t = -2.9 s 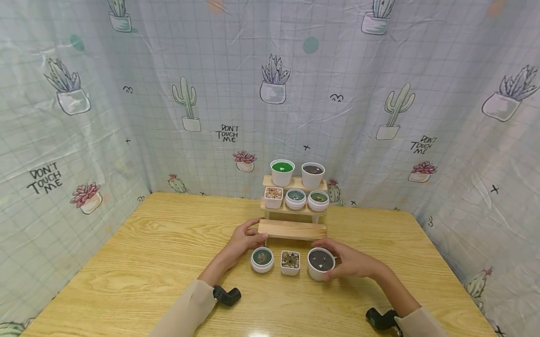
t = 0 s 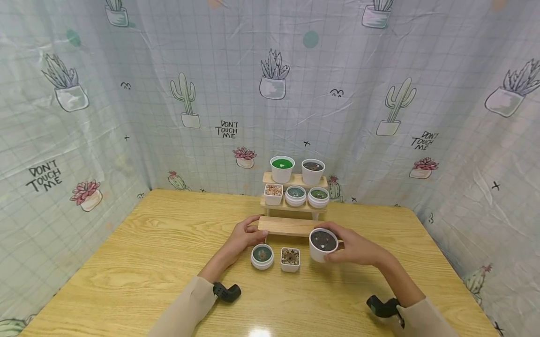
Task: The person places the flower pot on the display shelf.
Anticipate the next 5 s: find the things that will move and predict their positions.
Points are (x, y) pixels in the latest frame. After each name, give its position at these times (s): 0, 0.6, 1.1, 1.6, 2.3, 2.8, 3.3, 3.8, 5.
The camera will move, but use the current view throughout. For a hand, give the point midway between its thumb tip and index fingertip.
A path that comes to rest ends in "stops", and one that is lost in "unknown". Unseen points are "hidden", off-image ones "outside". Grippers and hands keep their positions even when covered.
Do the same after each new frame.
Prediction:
large round white pot with dark filling: (323, 244) (313, 232) (297, 220) (284, 217) (275, 218) (273, 218) stops
right hand: (317, 242) (307, 232) (293, 219) (281, 216) (274, 217) (272, 217) (271, 217) (272, 218) (277, 222)

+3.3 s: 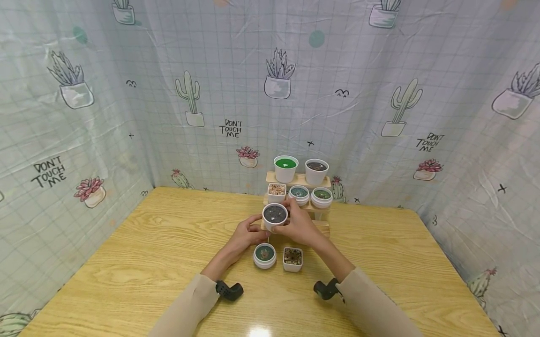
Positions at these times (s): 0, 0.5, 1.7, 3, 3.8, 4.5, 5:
right hand: (274, 217) (275, 217) (280, 222) (293, 249) (291, 256) (290, 262) (290, 262)

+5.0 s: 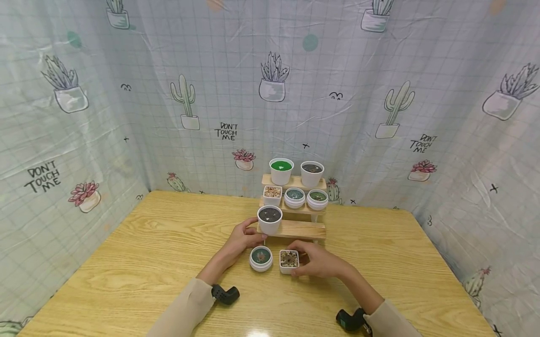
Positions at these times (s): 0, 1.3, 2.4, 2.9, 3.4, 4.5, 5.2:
square white pot with brown pebbles: (289, 261) (292, 248) (295, 223) stops
right hand: (286, 264) (290, 249) (292, 224) stops

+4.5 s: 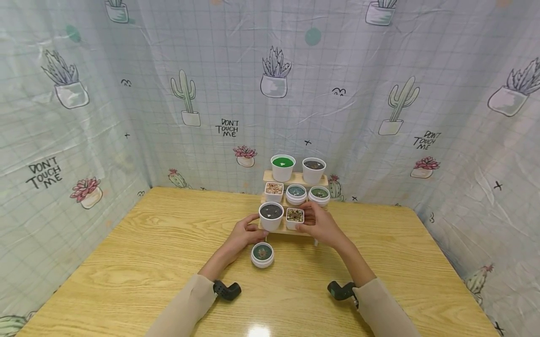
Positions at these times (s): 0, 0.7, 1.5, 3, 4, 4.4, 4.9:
right hand: (296, 218) (296, 219) (307, 214) (263, 253) (262, 262) stops

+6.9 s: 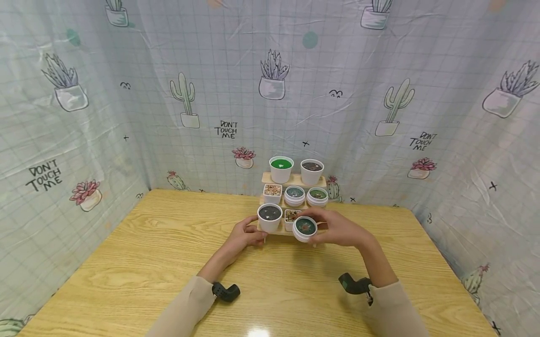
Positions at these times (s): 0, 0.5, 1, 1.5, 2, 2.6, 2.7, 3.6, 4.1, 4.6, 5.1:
small round white pot with teal filling: (305, 228) (317, 222) stops
right hand: (301, 230) (313, 222) (314, 224) (313, 224) (316, 224) stops

